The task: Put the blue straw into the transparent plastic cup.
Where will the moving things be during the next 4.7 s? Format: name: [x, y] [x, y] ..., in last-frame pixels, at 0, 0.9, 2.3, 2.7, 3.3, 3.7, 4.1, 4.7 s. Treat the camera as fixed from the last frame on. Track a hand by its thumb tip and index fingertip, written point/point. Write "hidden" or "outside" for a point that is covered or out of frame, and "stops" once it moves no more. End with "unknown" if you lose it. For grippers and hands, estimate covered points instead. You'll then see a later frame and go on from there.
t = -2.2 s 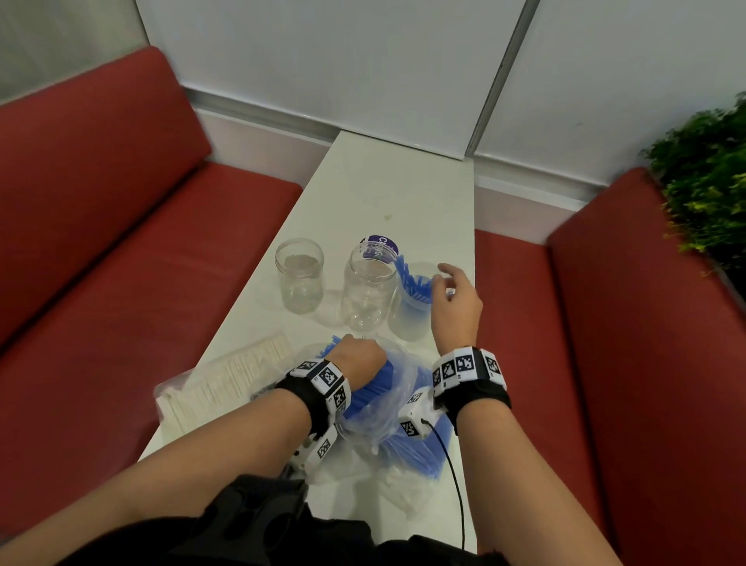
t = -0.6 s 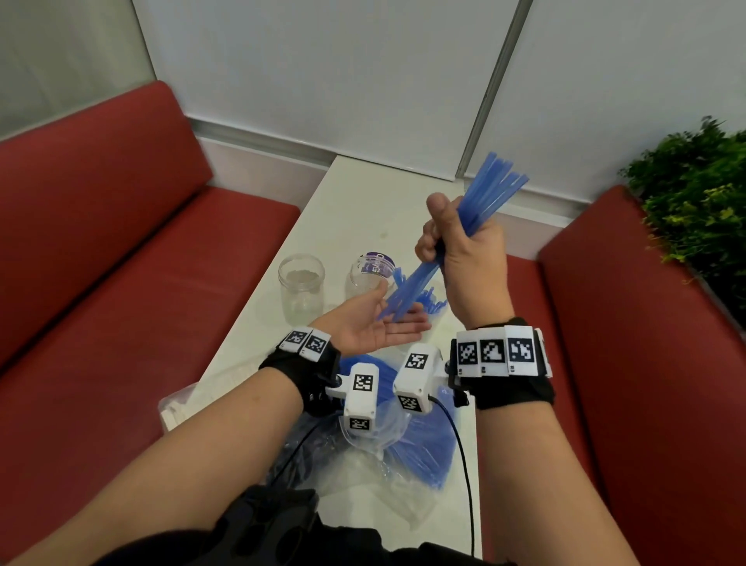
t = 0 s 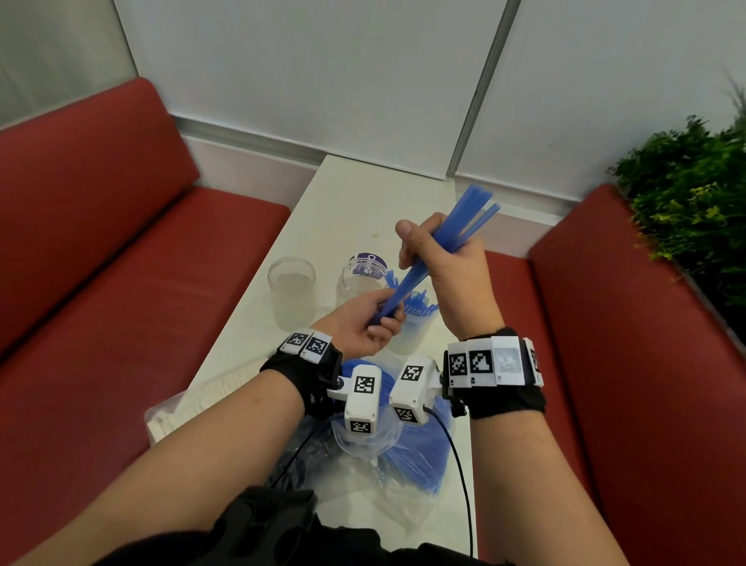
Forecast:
bunch of blue straws: [434, 254] [456, 233] hidden hidden hidden hidden hidden hidden
bunch of blue straws: hidden hidden hidden [396, 327] [438, 232] [438, 253] [433, 260] [453, 219]
left hand: [402, 297]/[400, 308] [373, 303]/[380, 320] [359, 353]/[361, 348] [375, 282]/[395, 279] [399, 289]/[422, 308] [409, 316]/[399, 326] [401, 311]/[400, 322] [368, 297]/[371, 315]
right hand: [402, 225]/[417, 250] [453, 222]/[453, 228] [382, 379]/[370, 346] [379, 335]/[380, 347] [412, 224]/[418, 224] [411, 218]/[433, 251] [412, 225]/[427, 256] [448, 206]/[445, 214]

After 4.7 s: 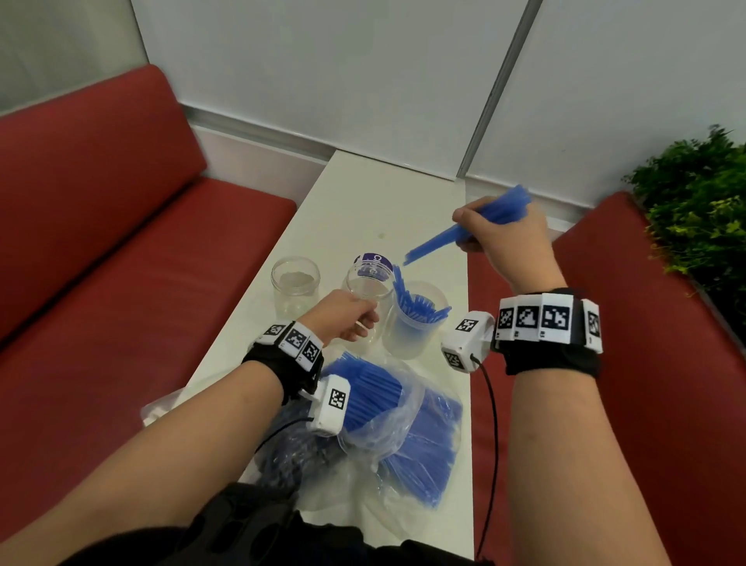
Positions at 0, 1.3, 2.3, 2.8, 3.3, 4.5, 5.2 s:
bunch of blue straws: hidden hidden hidden [405, 333] [414, 290] [358, 294] [416, 297]
left hand: [373, 303]/[376, 322] [368, 370]/[374, 365] [365, 375]/[367, 368] [405, 282]/[400, 301] [400, 283]/[420, 336] [373, 293]/[372, 310] [422, 320]/[400, 343]
right hand: [462, 214]/[458, 222] [406, 304]/[423, 280] [396, 380]/[379, 362] [382, 324]/[388, 352] [411, 240]/[405, 276] [379, 332]/[376, 335] [415, 250]/[460, 250]

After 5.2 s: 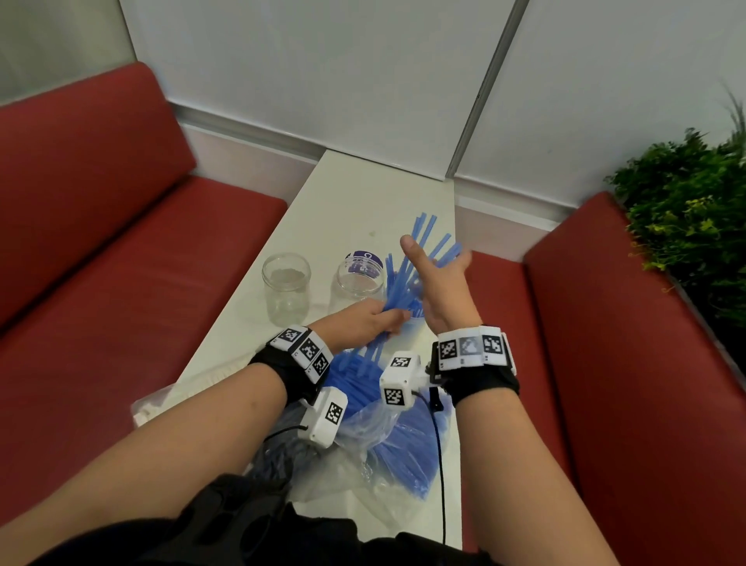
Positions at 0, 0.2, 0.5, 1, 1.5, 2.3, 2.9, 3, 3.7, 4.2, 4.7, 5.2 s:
bunch of blue straws: [403, 289] [412, 287] [418, 268] [415, 265] [405, 263] hidden hidden hidden hidden hidden hidden hidden
bunch of blue straws: hidden hidden hidden hidden hidden hidden hidden hidden hidden hidden [457, 241] [458, 224]
left hand: [409, 312]/[388, 334] [415, 315]/[389, 335] [373, 291]/[379, 308] [374, 301]/[384, 307] [365, 286]/[363, 301] [357, 411]/[365, 377] [350, 371]/[355, 373] [352, 367]/[355, 366] [360, 332]/[356, 334] [461, 272]/[413, 281] [408, 258]/[420, 284] [421, 285]/[424, 297]
right hand: [403, 244]/[446, 244] [409, 242]/[400, 256] [432, 209]/[435, 244] [401, 222]/[416, 254] [402, 242]/[403, 252] [403, 279]/[410, 269] [390, 301]/[409, 274] [413, 294]/[416, 264] [373, 377]/[361, 340] [364, 307]/[375, 327] [421, 204]/[443, 249] [426, 187]/[447, 226]

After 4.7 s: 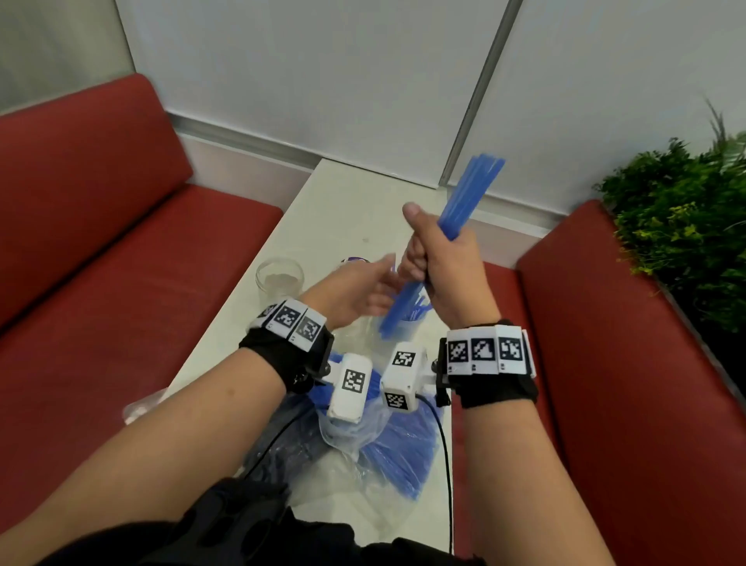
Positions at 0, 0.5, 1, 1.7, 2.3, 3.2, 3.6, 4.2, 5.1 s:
bunch of blue straws: [441, 243] [443, 227] [428, 243] [457, 229] hidden hidden hidden hidden hidden
bunch of blue straws: hidden hidden hidden hidden hidden hidden hidden [425, 279] [416, 261]
left hand: [397, 261]/[409, 286] [410, 287]/[412, 298] [382, 282]/[385, 288] [372, 307]/[373, 316] [355, 369]/[357, 367] [345, 361]/[341, 359] [376, 326]/[368, 323] [386, 199]/[410, 227] [372, 287]/[371, 302]
right hand: [407, 208]/[428, 251] [410, 191]/[431, 228] [407, 203]/[417, 232] [455, 220]/[450, 222] [421, 262]/[425, 248] [393, 316]/[376, 295] [358, 359]/[359, 365] [404, 229]/[413, 259] [402, 238]/[407, 250]

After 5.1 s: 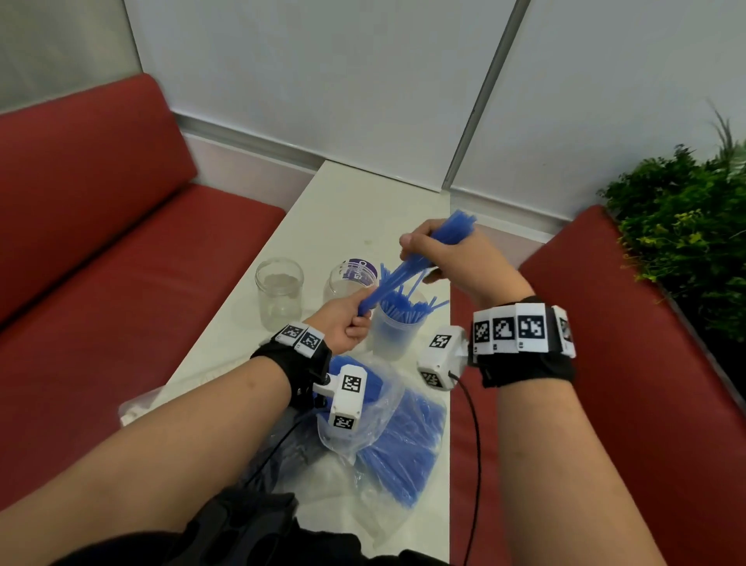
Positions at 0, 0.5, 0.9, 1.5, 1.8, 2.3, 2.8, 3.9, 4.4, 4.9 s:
bunch of blue straws: hidden hidden hidden hidden hidden hidden [386, 300] [409, 268] [438, 235] hidden
left hand: [371, 288]/[369, 303] [382, 337]/[385, 337] [363, 388]/[368, 370] [354, 369]/[358, 366] [348, 361]/[356, 354] [346, 363]/[348, 357] [341, 328]/[349, 334] [389, 323]/[380, 330] [362, 309]/[370, 320] [367, 394]/[372, 369]
right hand: [401, 238]/[405, 251] [427, 242]/[429, 251] [414, 261]/[420, 246] [394, 295]/[414, 276] [407, 291]/[404, 266] [360, 382]/[363, 376] [371, 284]/[367, 296] [380, 246]/[384, 271] [437, 218]/[439, 222] [403, 277]/[414, 263]

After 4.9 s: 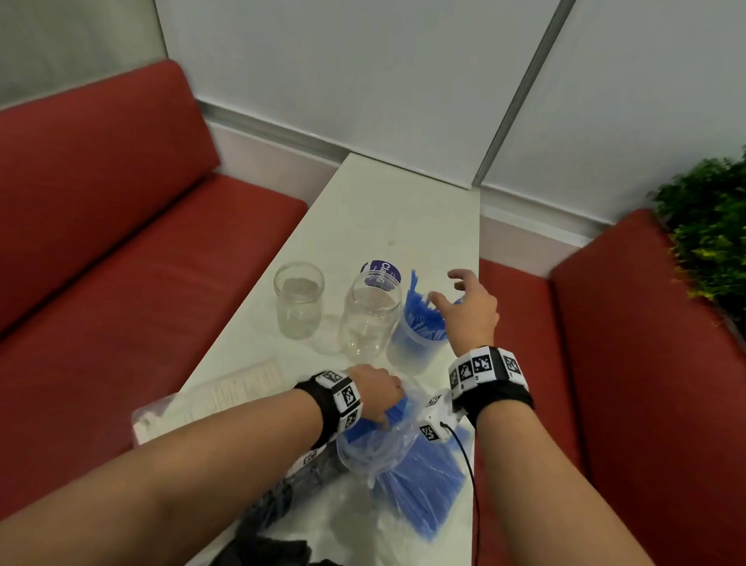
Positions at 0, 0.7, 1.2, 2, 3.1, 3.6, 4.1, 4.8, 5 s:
bunch of blue straws: hidden hidden hidden [498, 277] [465, 288] [485, 242] hidden hidden hidden
left hand: [389, 418]/[395, 389] [376, 387]/[378, 377] [381, 374]/[374, 368] [414, 286]/[445, 331] [417, 313]/[414, 328] [391, 306]/[402, 323] [383, 425]/[399, 389] [367, 390]/[369, 392] [368, 387]/[367, 385]
right hand: [434, 294]/[447, 278] [412, 308]/[433, 280] [378, 407]/[377, 382] [491, 214]/[495, 258] [448, 252]/[451, 284] [492, 226]/[488, 228] [426, 302]/[442, 286] [423, 313]/[453, 290] [440, 313]/[448, 285]

